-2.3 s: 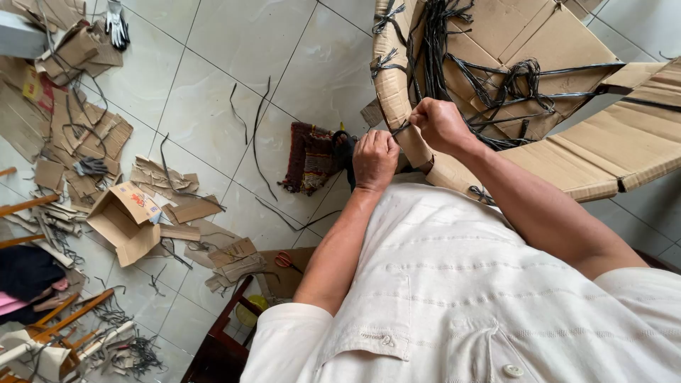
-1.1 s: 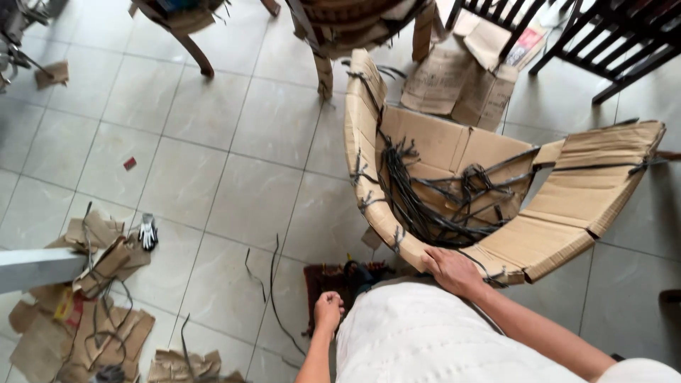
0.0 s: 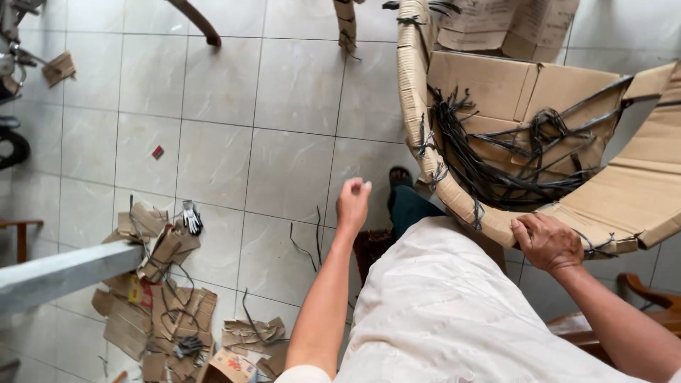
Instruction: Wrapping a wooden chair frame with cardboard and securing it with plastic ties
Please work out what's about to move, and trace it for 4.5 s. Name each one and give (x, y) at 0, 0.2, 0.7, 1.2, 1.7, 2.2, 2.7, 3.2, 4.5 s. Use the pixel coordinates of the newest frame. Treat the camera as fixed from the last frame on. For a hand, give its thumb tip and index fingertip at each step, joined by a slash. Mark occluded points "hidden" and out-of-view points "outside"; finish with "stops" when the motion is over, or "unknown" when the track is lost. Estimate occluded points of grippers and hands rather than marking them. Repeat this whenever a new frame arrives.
black plastic tie strip: hidden hidden hidden hidden hidden hidden hidden (464, 111) (408, 119)
left hand: (367, 186)/(363, 184) (401, 115)/(377, 108) (413, 74)/(387, 58) (411, 78)/(389, 63) (412, 82)/(387, 65) (410, 77)/(387, 61) (412, 77)/(393, 64) (407, 58)/(389, 64) (369, 119)/(382, 118)
right hand: (515, 223)/(517, 222) (519, 221)/(519, 222) (516, 227)/(518, 226) (492, 166)/(488, 171) (465, 120)/(466, 128) (439, 150)/(444, 148) (442, 157)/(444, 161) (464, 121)/(462, 118) (447, 119)/(451, 128)

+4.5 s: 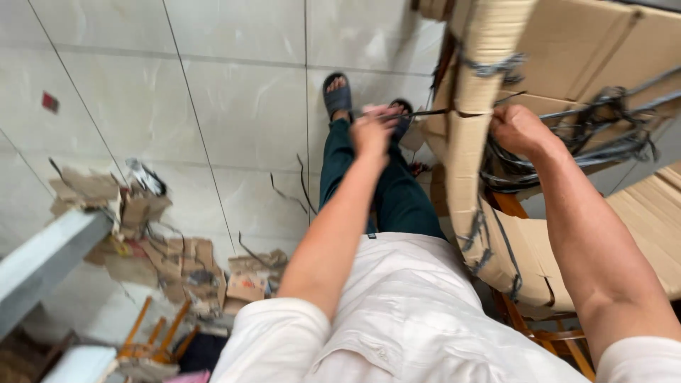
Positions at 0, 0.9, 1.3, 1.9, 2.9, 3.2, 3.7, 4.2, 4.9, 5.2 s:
black plastic tie strip: (428, 113) (519, 198) (533, 208) (514, 179) (500, 196) (501, 194) (480, 189) (458, 188) (471, 193) (463, 178)
left hand: (369, 110)/(388, 107) (476, 248)/(454, 248) (560, 235)/(553, 229) (489, 196)/(488, 197) (489, 199)/(501, 202) (495, 190)/(490, 194) (479, 165)/(466, 183) (456, 159)/(454, 180) (471, 209)/(456, 204) (438, 188)/(424, 195)
right hand: (485, 124)/(486, 130) (556, 186)/(548, 176) (483, 200)/(474, 197) (505, 209)/(504, 192) (505, 206)/(501, 207) (525, 212)/(514, 202) (486, 208)/(495, 193) (464, 210)/(472, 215) (474, 195)/(473, 196) (512, 174)/(513, 177)

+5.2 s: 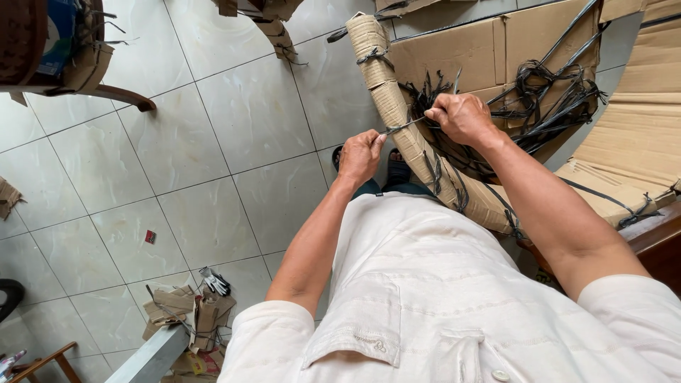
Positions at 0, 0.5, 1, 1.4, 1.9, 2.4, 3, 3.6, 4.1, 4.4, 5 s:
black plastic tie strip: (398, 128) (423, 126) (409, 118) (401, 116) (402, 114) (402, 122) (404, 119) (403, 124) stops
left hand: (382, 138)/(379, 149) (410, 123)/(414, 120) (410, 126)/(412, 124) (406, 117)/(405, 115) (405, 129)/(388, 97) (401, 131)/(389, 99) (396, 128)/(396, 103) (401, 131)/(398, 130) (392, 141)/(389, 140) (388, 149)/(383, 141) (322, 235)/(322, 238)
right hand: (428, 112)/(435, 116) (467, 138)/(465, 143) (419, 105)/(415, 98) (411, 112)/(411, 120) (406, 114)/(410, 118) (404, 122)/(399, 118) (404, 125)/(403, 130) (404, 122)/(403, 123) (408, 111)/(414, 119) (430, 97)/(432, 106) (472, 176)/(470, 180)

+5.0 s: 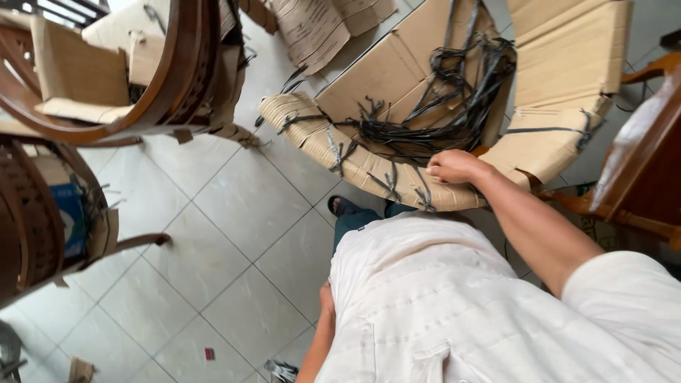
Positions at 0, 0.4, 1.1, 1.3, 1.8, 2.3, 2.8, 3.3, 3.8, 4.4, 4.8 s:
left hand: (335, 283)/(337, 285) (301, 229)/(302, 226) (327, 255)/(332, 261) (358, 215)/(356, 215) (384, 181)/(365, 194) (376, 179)/(361, 189) (373, 189)/(356, 197) (394, 175)/(358, 200) (408, 190)/(394, 204) stops
right hand: (427, 171)/(430, 174) (437, 180)/(437, 179) (440, 213)/(434, 199) (450, 218)/(443, 204) (600, 254)/(588, 244) (592, 235)/(579, 225) (623, 128)/(608, 130) (562, 104)/(553, 107) (459, 112)/(450, 113) (446, 115)/(436, 113) (456, 58)/(461, 60)

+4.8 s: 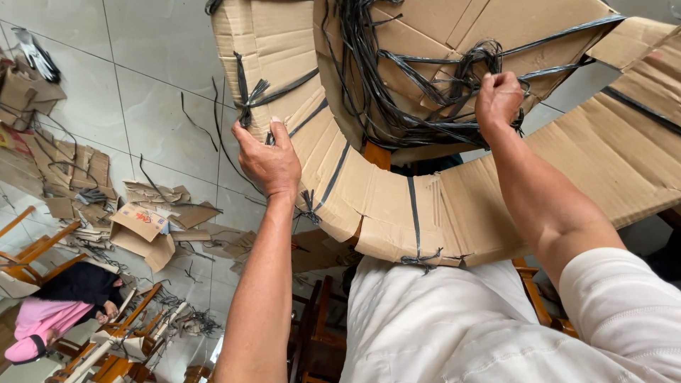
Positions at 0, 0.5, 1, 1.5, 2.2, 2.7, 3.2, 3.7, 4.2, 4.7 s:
black plastic tie strip: (484, 85) (464, 103) (544, 148) (600, 234) (584, 297) (592, 300) (621, 289) (618, 194) (531, 120) (538, 152)
left hand: (271, 121)/(244, 116) (273, 123)/(247, 120) (278, 123)/(248, 116) (546, 249)/(536, 223) (506, 263)/(481, 265) (572, 296)/(552, 286) (604, 238)/(591, 244) (567, 151)/(556, 150) (497, 108)/(492, 111) (493, 98)/(493, 100)
right hand: (492, 76)/(490, 84) (465, 99)/(465, 99) (544, 148)/(546, 143) (648, 252)/(634, 249) (664, 337)/(668, 330) (590, 319)/(598, 294) (647, 296)/(634, 288) (624, 206)/(627, 200) (548, 127)/(544, 119) (565, 165)/(551, 168)

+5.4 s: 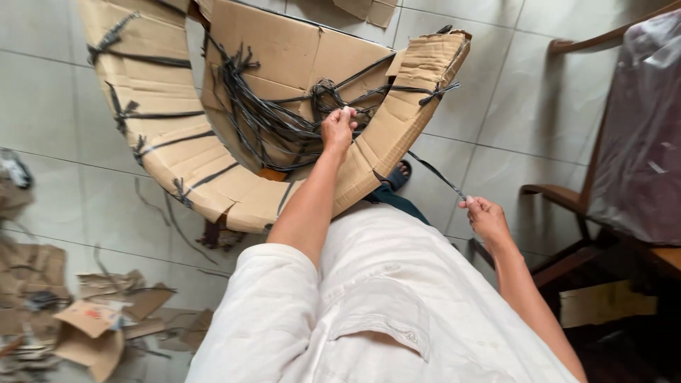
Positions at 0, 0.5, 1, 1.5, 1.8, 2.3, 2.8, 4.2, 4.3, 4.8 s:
black plastic tie strip: (420, 162) (424, 145) (427, 134) (425, 134) (439, 124) (436, 125) (434, 128) (417, 122) (417, 122) (403, 136)
left hand: (346, 108)/(355, 111) (406, 109)/(407, 114) (426, 135)/(428, 142) (429, 138)/(419, 145) (435, 132)/(427, 141) (424, 124)/(423, 124) (420, 123)/(420, 125) (426, 104)/(419, 122) (426, 103)/(420, 121) (402, 117)/(402, 117)
right hand: (470, 199)/(460, 205) (444, 156)/(443, 163) (433, 137)/(432, 146) (432, 124)/(431, 117) (448, 121)/(444, 128) (484, 113)/(476, 122) (497, 133)/(496, 132) (410, 132)/(414, 130) (409, 136)/(412, 135) (408, 136)/(404, 140)

